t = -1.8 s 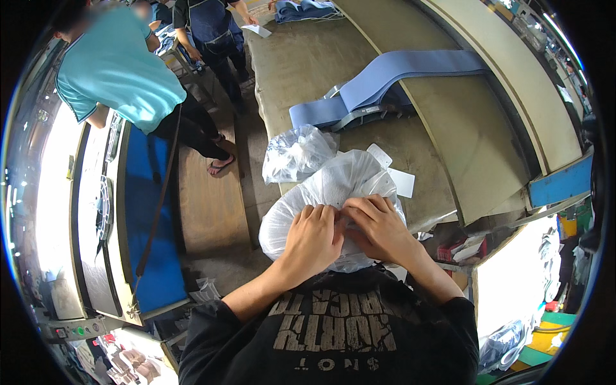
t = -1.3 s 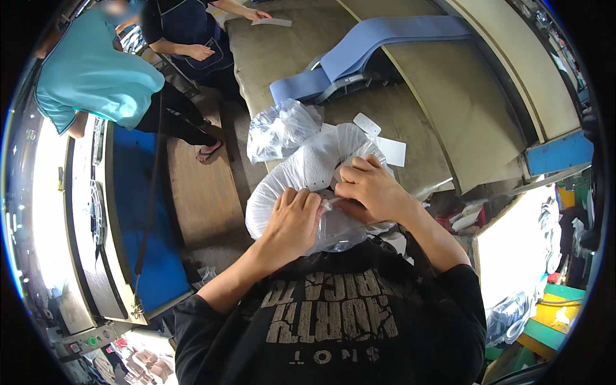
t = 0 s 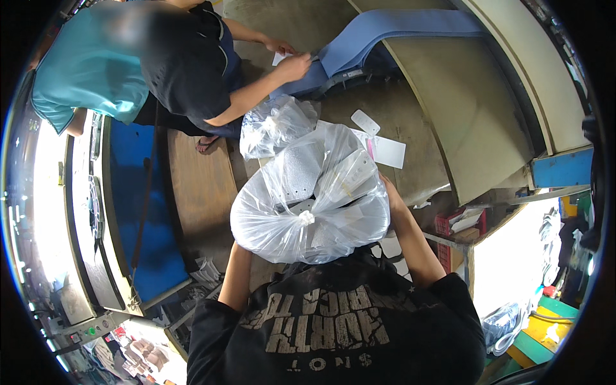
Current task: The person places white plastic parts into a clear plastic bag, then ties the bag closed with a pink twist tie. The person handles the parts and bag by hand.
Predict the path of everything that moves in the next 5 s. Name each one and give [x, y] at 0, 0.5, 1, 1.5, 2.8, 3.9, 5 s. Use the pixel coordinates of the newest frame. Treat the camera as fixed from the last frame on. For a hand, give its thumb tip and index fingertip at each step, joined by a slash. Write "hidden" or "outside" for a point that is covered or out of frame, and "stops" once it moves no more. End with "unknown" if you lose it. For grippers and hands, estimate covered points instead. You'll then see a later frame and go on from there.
bundle of long grey shoe pieces: hidden hidden hidden hidden [515, 327] [483, 283] [483, 283]
left hand: [255, 195]/[264, 189] [242, 191]/[251, 184] [199, 190]/[205, 178] [286, 177]/[297, 144] [444, 266]/[472, 250] [441, 258]/[465, 258] [443, 265]/[466, 261]
right hand: [370, 170]/[357, 167] [348, 177]/[344, 167] [366, 171]/[363, 167] [390, 228]/[390, 224] [506, 342]/[510, 346] [517, 305]/[519, 305] [526, 305]/[525, 309]

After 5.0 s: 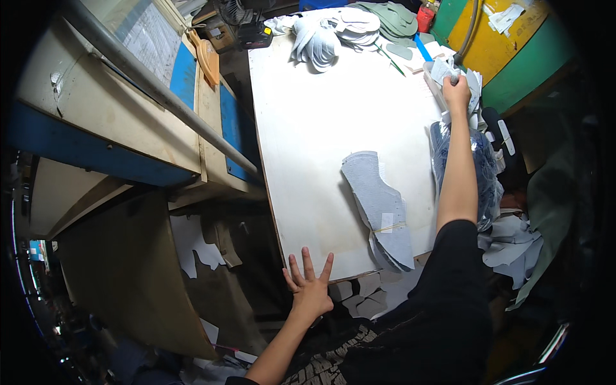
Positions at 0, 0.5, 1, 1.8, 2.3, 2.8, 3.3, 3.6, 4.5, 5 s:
bundle of long grey shoe pieces: [380, 212] [380, 212] [358, 204] [291, 373] outside outside outside stops
bundle of small grey pieces: [445, 73] [395, 181] [349, 183] [279, 369] outside outside outside outside outside outside
white tag with writing: [189, 336] [189, 336] [189, 336] [189, 336] [189, 336] [189, 336] [189, 336] [195, 318] outside outside
left hand: [324, 297]/[330, 255] [323, 296]/[327, 249] [320, 282]/[318, 238] [274, 379]/[275, 354] outside outside outside outside outside outside
right hand: [445, 76]/[450, 76] [404, 196]/[406, 186] [348, 205]/[380, 188] [289, 377]/[297, 352] outside outside [215, 333]/[212, 326] [209, 318]/[196, 305] outside outside

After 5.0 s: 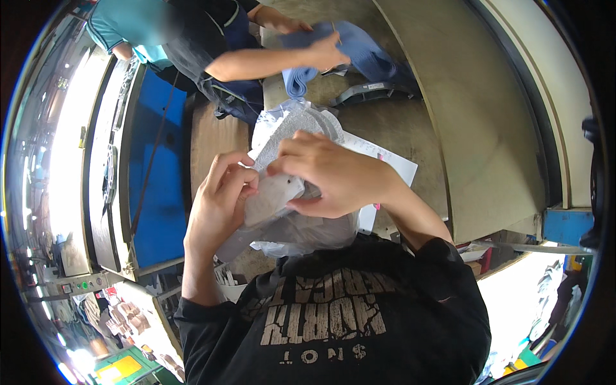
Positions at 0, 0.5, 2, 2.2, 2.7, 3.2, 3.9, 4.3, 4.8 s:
small clear bag of white parts: [272, 120] [272, 120] [295, 118] [291, 122] [180, 130] [140, 166] [197, 184] [239, 226] [226, 216]
plain white tag: [367, 218] [367, 218] hidden hidden [378, 177] [377, 183] [351, 189] [355, 199] [356, 193]
long white paper strip: [380, 160] [360, 151] [377, 162] [377, 162] [384, 165] [376, 176] [340, 165] [349, 170] [366, 169]
pink pen: [377, 206] [377, 206] [370, 205] [388, 173] [372, 148] [379, 163] hidden hidden hidden
left hand: [253, 188]/[253, 183] [215, 195]/[215, 188] [291, 147]/[290, 120] [282, 139]/[278, 125] [162, 136]/[148, 132] [87, 193]/[69, 180] [184, 215]/[167, 201] [199, 205]/[183, 194] [153, 206]/[176, 187]
right hand: [293, 201]/[272, 171] [368, 158]/[369, 150] [365, 217]/[376, 216] [386, 191]/[395, 190] [372, 171]/[386, 152] [372, 180]/[381, 169] [353, 171]/[344, 169] [352, 178]/[345, 176] [371, 164]/[353, 167]

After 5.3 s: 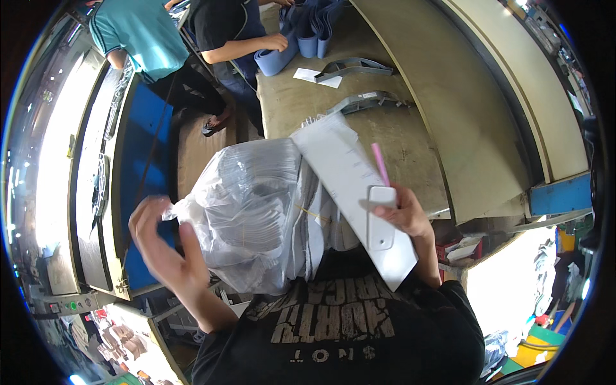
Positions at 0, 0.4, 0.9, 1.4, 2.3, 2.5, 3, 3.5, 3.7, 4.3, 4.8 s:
large clear bag of white parts: [337, 210] [337, 210] [337, 210] [337, 210] [337, 210] [337, 210] [337, 210] [337, 210] [364, 202] hidden hidden
small clear bag of white parts: [245, 212] [235, 207] [240, 213] [255, 215] [255, 215] [255, 215] [255, 215] [255, 215] [250, 218] [275, 234] [269, 217]
bundle of long grey shoe pieces: [313, 212] [327, 189] [322, 188] [342, 186] [355, 184] [364, 186] [324, 184] [324, 184] [322, 173] [354, 180] [346, 162]
bundle of small grey pieces: [303, 196] [303, 196] [303, 196] [303, 196] [403, 195] [378, 187] [307, 190] [328, 194] [334, 201] [371, 234] [365, 209]
white tag with writing: [305, 192] [305, 192] [305, 192] [305, 192] [305, 192] [305, 192] [305, 192] [305, 192] [337, 192] [376, 225] [369, 199]
plain white tag: [381, 218] [371, 222] [375, 227] [390, 217] [423, 182] [404, 179] [351, 169] [398, 158] [390, 153] [307, 126] [291, 141]
long white paper strip: [356, 197] [345, 203] [354, 208] [365, 186] [421, 159] [397, 156] [341, 142] [385, 141] [381, 141] [297, 117] [283, 120]
pink pen: [381, 166] [359, 174] [362, 182] [396, 165] [428, 143] [414, 136] [381, 116] [401, 120] [392, 129] [314, 105] [294, 117]
left hand: [178, 222]/[171, 202] [321, 235]/[298, 206] [321, 233]/[312, 201] [316, 205]/[315, 199] [338, 187]/[320, 139] [346, 190]/[333, 141] [269, 218]/[265, 187] [191, 201]/[200, 194] [230, 181]/[241, 178] [284, 155]/[293, 159] [278, 135]/[295, 137]
right hand: [370, 206]/[366, 187] [361, 219]/[359, 202] [366, 225]/[361, 206] [383, 211]/[374, 186] [423, 169]/[407, 159] [402, 161]/[391, 150] [351, 155]/[352, 138] [399, 148]/[383, 144] [391, 142]/[381, 143] [308, 118]/[304, 123] [288, 136]/[290, 132]

